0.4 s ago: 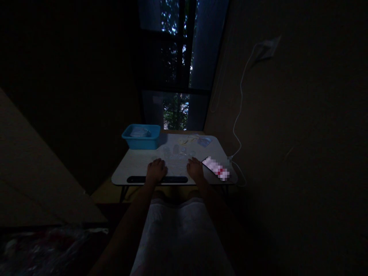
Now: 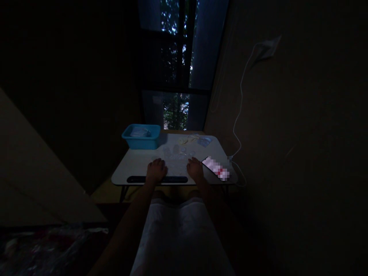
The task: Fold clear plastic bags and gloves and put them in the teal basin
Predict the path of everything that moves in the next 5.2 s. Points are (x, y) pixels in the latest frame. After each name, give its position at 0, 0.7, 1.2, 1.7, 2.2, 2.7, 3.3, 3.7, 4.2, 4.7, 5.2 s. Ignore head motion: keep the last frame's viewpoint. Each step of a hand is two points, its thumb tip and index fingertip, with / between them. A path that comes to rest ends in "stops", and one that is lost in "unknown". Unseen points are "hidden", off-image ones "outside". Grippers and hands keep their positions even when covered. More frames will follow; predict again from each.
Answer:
left hand: (165, 167)/(164, 163) (166, 167)/(164, 163) (165, 167)/(164, 163) (165, 167)/(164, 163) (165, 167)/(165, 163) (165, 167)/(164, 163) (165, 167)/(166, 161) (164, 184)/(168, 171) (162, 184)/(166, 182) (165, 171)/(169, 171) (164, 175)/(165, 176)
right hand: (188, 164)/(188, 160) (188, 164)/(188, 160) (188, 164)/(188, 160) (188, 164)/(188, 160) (189, 164)/(189, 158) (189, 164)/(189, 159) (189, 165)/(188, 157) (187, 180)/(184, 172) (187, 183)/(186, 183) (186, 180)/(184, 176) (187, 174)/(186, 176)

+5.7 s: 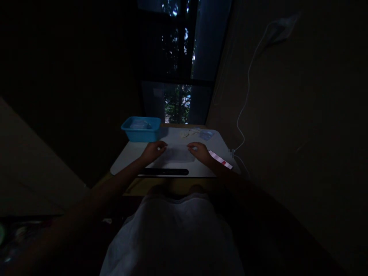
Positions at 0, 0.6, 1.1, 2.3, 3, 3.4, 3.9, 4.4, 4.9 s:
left hand: (166, 148)/(167, 147) (167, 141)/(169, 139) (171, 146)/(172, 140) (180, 168)/(177, 157) (180, 168)/(176, 158) (176, 160)/(176, 152) (174, 159)/(171, 151) (171, 153)/(171, 146) (175, 155)/(172, 148)
right hand: (189, 149)/(186, 147) (188, 142)/(184, 140) (187, 145)/(184, 141) (193, 158)/(189, 150) (195, 161)/(192, 154) (182, 158)/(181, 152) (179, 161)/(181, 152) (178, 156)/(179, 148) (178, 157)/(180, 149)

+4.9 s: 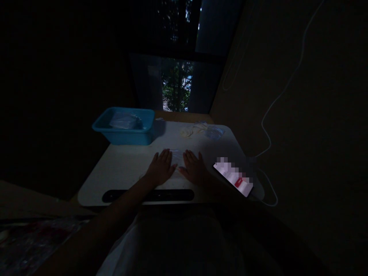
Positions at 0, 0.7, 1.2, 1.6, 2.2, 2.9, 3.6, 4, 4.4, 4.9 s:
clear plastic glove: (177, 160) (168, 165) (169, 166) (173, 164) (175, 163) stops
left hand: (175, 165)/(171, 153) (145, 175)/(143, 174) (145, 171)/(146, 170) (160, 162)/(165, 157) (164, 162)/(168, 159) (168, 183)/(167, 168) (162, 192)/(163, 173) (164, 192)/(165, 174) (163, 186)/(164, 171) (161, 183)/(164, 170)
right hand: (178, 168)/(182, 155) (176, 173)/(176, 159) (171, 182)/(170, 166) (170, 182)/(170, 170) (175, 170)/(173, 173) (176, 176)/(171, 169) (176, 179)/(172, 172) (172, 186)/(167, 176) (171, 188)/(166, 179) (173, 185)/(168, 176)

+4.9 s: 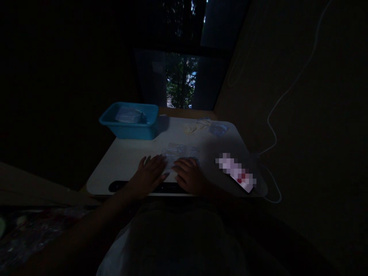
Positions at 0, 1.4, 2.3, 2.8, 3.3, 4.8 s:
left hand: (164, 176)/(167, 164) (172, 173)/(183, 168) (199, 186)/(204, 176) (194, 182)/(199, 173) (198, 183)/(201, 170) (197, 185)/(202, 174)
right hand: (176, 178)/(171, 170) (210, 157)/(209, 157) (201, 153)/(198, 153) (193, 155)/(189, 152) (198, 155)/(193, 151) (197, 159)/(200, 151)

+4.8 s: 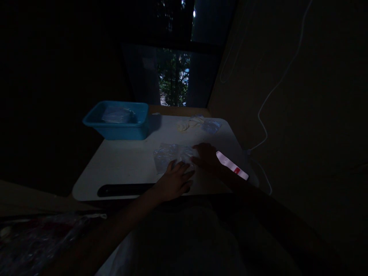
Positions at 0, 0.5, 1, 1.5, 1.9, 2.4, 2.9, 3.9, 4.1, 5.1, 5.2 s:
left hand: (191, 184)/(195, 173) (191, 185)/(194, 174) (191, 185)/(195, 173) (188, 180)/(190, 173) (161, 173)/(163, 168) (157, 160)/(157, 158) (174, 175)/(177, 171) (170, 168)/(173, 168) (168, 169)/(171, 165) (169, 172)/(175, 161) (168, 170)/(174, 160)
right hand: (191, 158)/(193, 149) (187, 152)/(191, 140) (184, 148)/(187, 138) (196, 160)/(193, 160) (196, 164)/(191, 160) (184, 173)/(183, 174) (196, 157)/(195, 159) (194, 168)/(189, 162) (192, 165)/(191, 166) (195, 160)/(192, 162) (195, 161)/(192, 162)

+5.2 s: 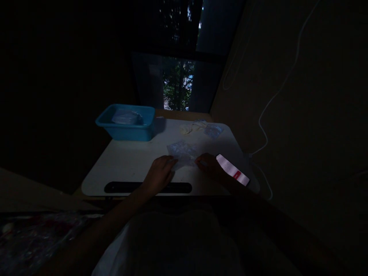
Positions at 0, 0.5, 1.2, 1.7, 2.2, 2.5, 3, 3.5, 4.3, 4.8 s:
clear plastic glove: (183, 153) (183, 154) (182, 154) (179, 155) (180, 154) (179, 153) (180, 154) (180, 155) (178, 157) (179, 159)
left hand: (172, 170)/(178, 161) (176, 171)/(185, 165) (177, 167)/(179, 165) (174, 164)/(178, 157) (177, 172)/(182, 159) (176, 169)/(177, 167) (175, 168)/(177, 156) (173, 170)/(175, 165) (167, 174)/(172, 164) (170, 177)/(174, 166)
right hand: (197, 162)/(195, 164) (197, 163)/(195, 165) (197, 169)/(192, 160) (185, 171)/(182, 161) (188, 163)/(186, 164) (186, 166)/(183, 162) (182, 171)/(178, 162) (183, 174)/(179, 171) (185, 166)/(181, 159) (185, 166)/(180, 162)

